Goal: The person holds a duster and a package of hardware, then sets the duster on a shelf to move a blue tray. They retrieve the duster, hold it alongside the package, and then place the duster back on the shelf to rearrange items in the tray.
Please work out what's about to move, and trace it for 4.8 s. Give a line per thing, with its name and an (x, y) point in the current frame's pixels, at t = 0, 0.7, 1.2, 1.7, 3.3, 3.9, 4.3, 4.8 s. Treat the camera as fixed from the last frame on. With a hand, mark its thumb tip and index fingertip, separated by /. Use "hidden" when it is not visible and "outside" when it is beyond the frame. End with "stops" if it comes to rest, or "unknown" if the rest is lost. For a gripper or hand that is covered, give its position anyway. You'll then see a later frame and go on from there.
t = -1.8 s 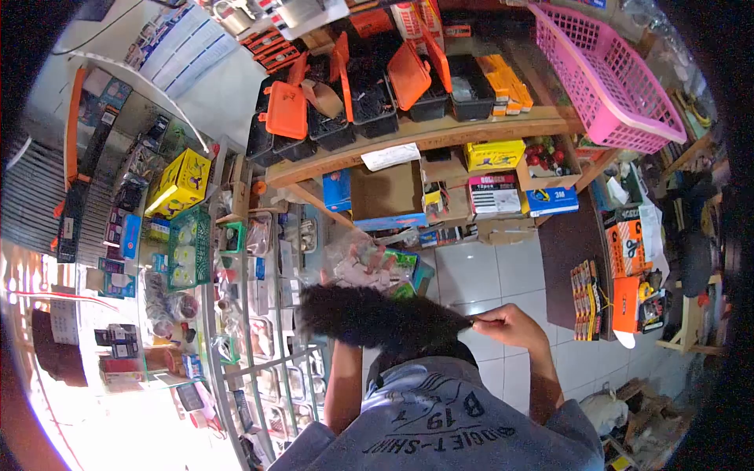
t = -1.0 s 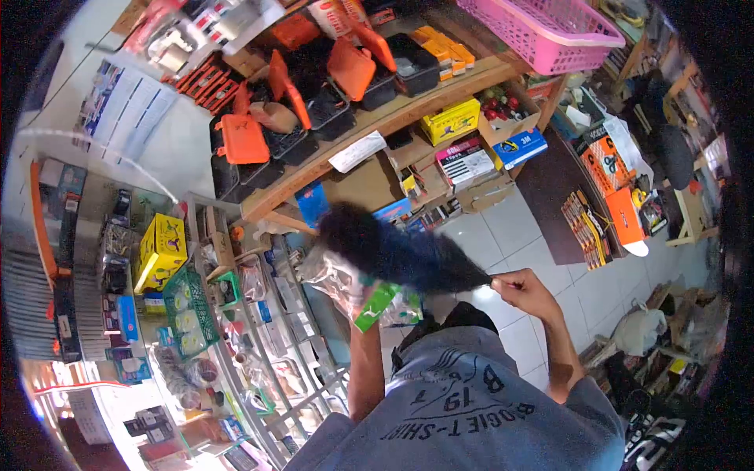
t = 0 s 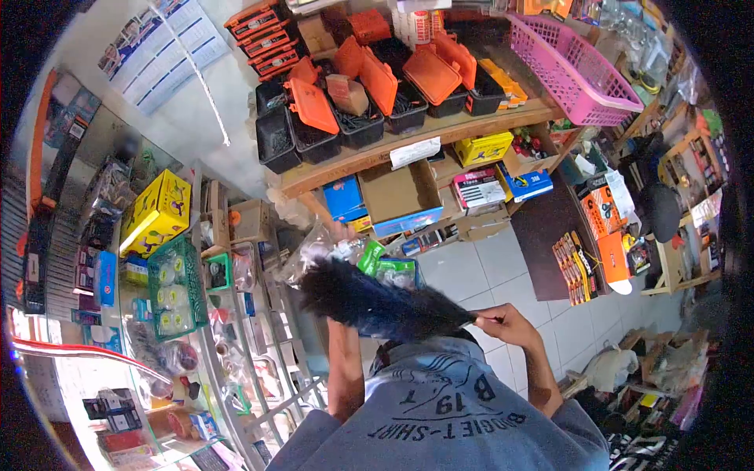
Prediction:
black feather duster with pink handle: (389, 309) (351, 306) (386, 177) (431, 82) (448, 152) stops
clear hardware package with green header: (330, 256) (311, 330) (332, 316) (339, 330) (392, 176) (383, 180) (394, 180) (394, 180)
left hand: (305, 309)/(316, 293) (278, 310)/(292, 275) (294, 316)/(317, 285) (301, 334)/(322, 303) (345, 369)/(348, 357) (326, 390)/(331, 382) (354, 342)/(361, 341) (393, 333)/(376, 327)
right hand: (476, 322)/(475, 327) (435, 304)/(447, 318) (489, 247)/(471, 258) (465, 138)/(452, 136) (405, 172)/(401, 172) (407, 178)/(403, 170) (453, 317)/(450, 317) (505, 418)/(505, 418)

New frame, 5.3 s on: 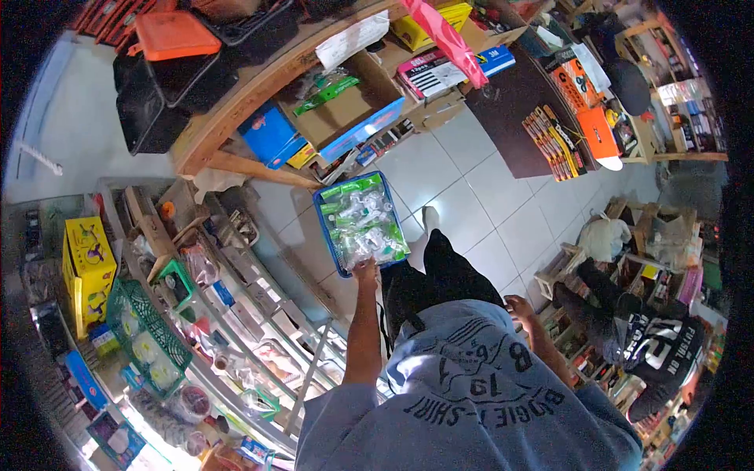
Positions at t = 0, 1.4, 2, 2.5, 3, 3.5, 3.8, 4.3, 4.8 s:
black feather duster with pink handle: (430, 21) (430, 21) outside (396, 163) (372, 232) (385, 218) (395, 258) (434, 213) (417, 204)
clear package of white fittings with green header: (368, 244) (383, 264) (387, 261) (358, 255) (279, 210) (200, 258) (207, 263) (217, 317) (240, 328)
left hand: (369, 255)/(371, 260) (340, 289)/(363, 249) (327, 283)/(354, 238) (306, 280)/(320, 239) (255, 259)/(270, 219) (199, 305)/(205, 235) (199, 319)/(205, 245) (207, 334)/(210, 255) (222, 331)/(223, 266)
right hand: (505, 305)/(503, 299) (411, 257)/(402, 245) (454, 5)/(431, 12) (469, 244)/(468, 243) (480, 257)/(464, 240) (497, 259)/(484, 249) (515, 260)/(515, 265) (535, 254)/(541, 258) (526, 262)/(523, 259)

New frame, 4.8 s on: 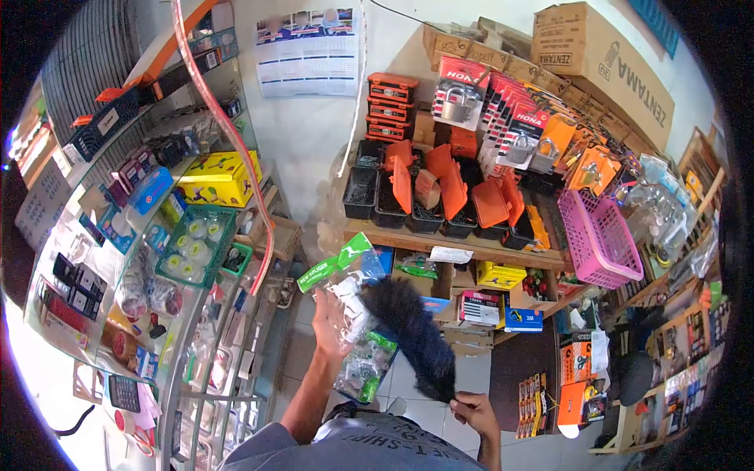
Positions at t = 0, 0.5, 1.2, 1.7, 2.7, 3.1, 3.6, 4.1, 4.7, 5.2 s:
black feather duster with pink handle: (418, 338) (423, 336) (402, 355) (408, 361) (391, 370) (388, 342) (396, 344) (391, 356) (368, 369) (383, 376)
clear package of white fittings with green header: (345, 288) (358, 314) (364, 315) (378, 377) (369, 381) (359, 357) (362, 358) (360, 364) (390, 339) (336, 323)
left hand: (318, 288)/(345, 274) (328, 306)/(349, 290) (347, 326)/(364, 319) (342, 357)/(359, 366) (340, 349)/(364, 355) (336, 331)/(354, 335) (343, 356)/(360, 337) (349, 366)/(362, 348) (343, 348)/(379, 337) (302, 326)/(327, 316)
right hand: (450, 407)/(449, 407) (460, 401)/(460, 402) (460, 398)/(463, 403) (472, 398)/(470, 391) (455, 403)/(451, 394) (433, 392)/(429, 383) (432, 395)/(429, 387) (430, 404)/(428, 397) (420, 412)/(414, 410) (436, 418)/(430, 412)

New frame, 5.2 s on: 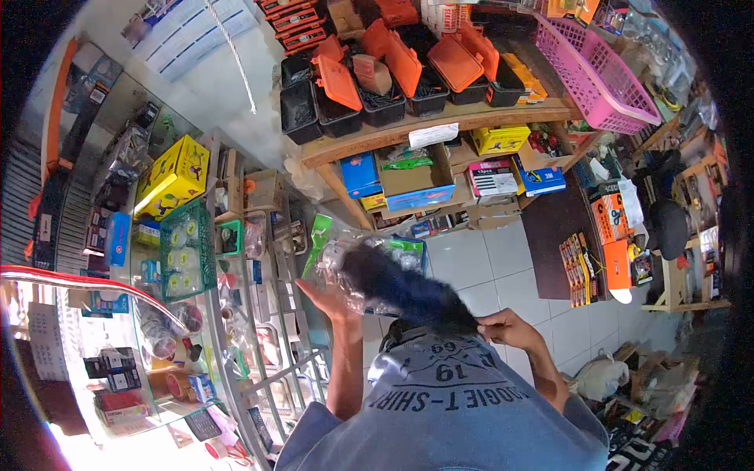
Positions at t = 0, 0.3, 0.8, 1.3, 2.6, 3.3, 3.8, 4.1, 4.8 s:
black feather duster with pink handle: (412, 294) (415, 293) (422, 263) (411, 286) (409, 274) (398, 265) (399, 242) (424, 243) (418, 257)
clear package of white fittings with green header: (338, 261) (334, 260) (335, 264) (337, 258) (353, 277) (394, 306) (409, 292) (395, 280) (450, 242)
left hand: (304, 284)/(327, 257) (301, 282)/(337, 256) (296, 282)/(326, 255) (304, 280)/(335, 253) (339, 279)/(353, 253) (373, 286)/(384, 280) (379, 253)/(406, 268) (366, 238)/(396, 249) (393, 256)/(427, 240)
right hand: (481, 330)/(473, 324) (485, 327)/(477, 319) (489, 319)/(482, 310) (489, 316)/(482, 306) (492, 302)/(484, 293) (481, 288)/(474, 281) (480, 268)/(471, 265) (493, 276)/(486, 274) (465, 313)/(467, 320)

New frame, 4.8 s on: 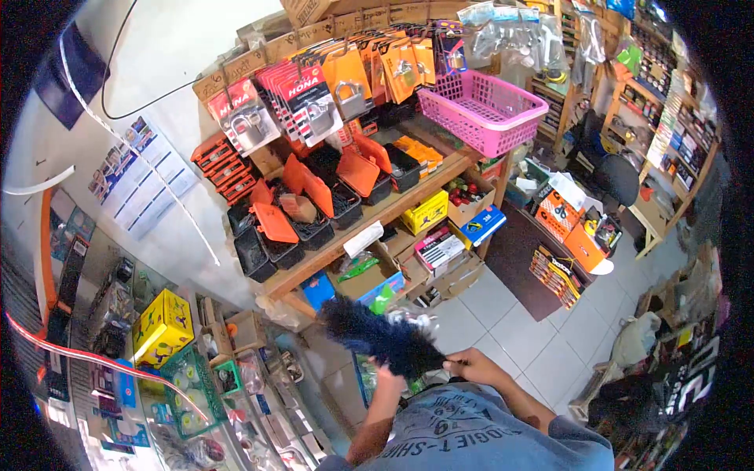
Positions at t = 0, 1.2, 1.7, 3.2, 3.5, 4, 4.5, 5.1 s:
black feather duster with pink handle: (386, 340) (452, 381) (457, 359) (397, 366) (373, 351) (401, 328) (422, 293) (403, 301)
clear package of white fittings with green header: (406, 318) (461, 352) (424, 374) (346, 311) (323, 319) (335, 310) (350, 299) (356, 312)
left hand: (364, 347)/(388, 324) (451, 370)/(470, 358) (417, 379)/(437, 355) (316, 339)/(346, 311) (301, 334)/(322, 311) (308, 332)/(333, 304) (325, 323)/(340, 296) (325, 323)/(337, 302)
right hand: (446, 367)/(453, 372) (497, 375)/(496, 364) (502, 396)/(497, 389) (451, 392)/(456, 394) (433, 379)/(441, 386) (455, 355)/(463, 359) (471, 324)/(484, 330) (466, 321)/(465, 322)

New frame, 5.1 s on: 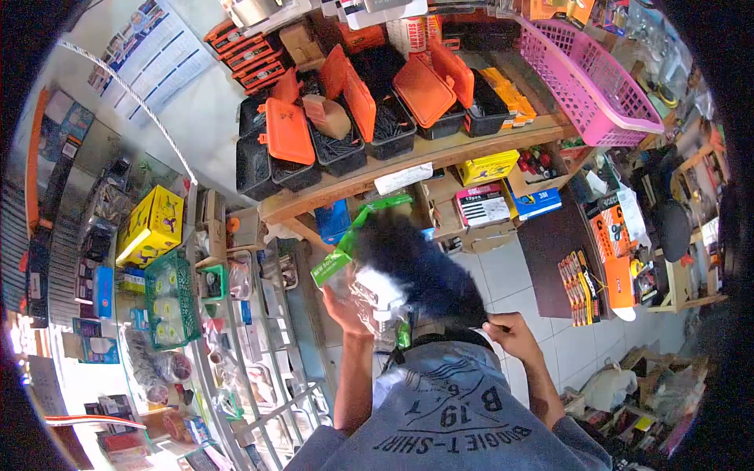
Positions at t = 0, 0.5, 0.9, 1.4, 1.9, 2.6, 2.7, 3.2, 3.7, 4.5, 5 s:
black feather duster with pink handle: (426, 271) (401, 305) (414, 285) (426, 290) (412, 290) (399, 334) (409, 299) (412, 286) (403, 334) (450, 323) (423, 278)
clear package of white fittings with green header: (365, 277) (377, 251) (369, 296) (385, 291) (375, 292) (362, 267) (348, 275) (344, 279) (359, 271) (404, 276) (367, 298)
left hand: (322, 281)/(345, 256) (311, 305)/(348, 269) (328, 294)/(359, 270) (351, 280)/(380, 261) (355, 278)/(376, 256) (315, 290)/(340, 264) (318, 288)/(341, 265) (319, 302)/(334, 277) (321, 291)/(349, 272) (406, 326)/(399, 302) (380, 302)/(348, 276)
right hand: (486, 326)/(484, 325) (475, 342)/(484, 345) (475, 351)/(478, 352) (477, 360)/(478, 362) (469, 359)/(467, 354) (469, 360)/(468, 355) (472, 358)/(473, 354) (473, 349)/(471, 341) (484, 350)/(482, 347) (537, 331)/(531, 328) (492, 331)/(487, 320)

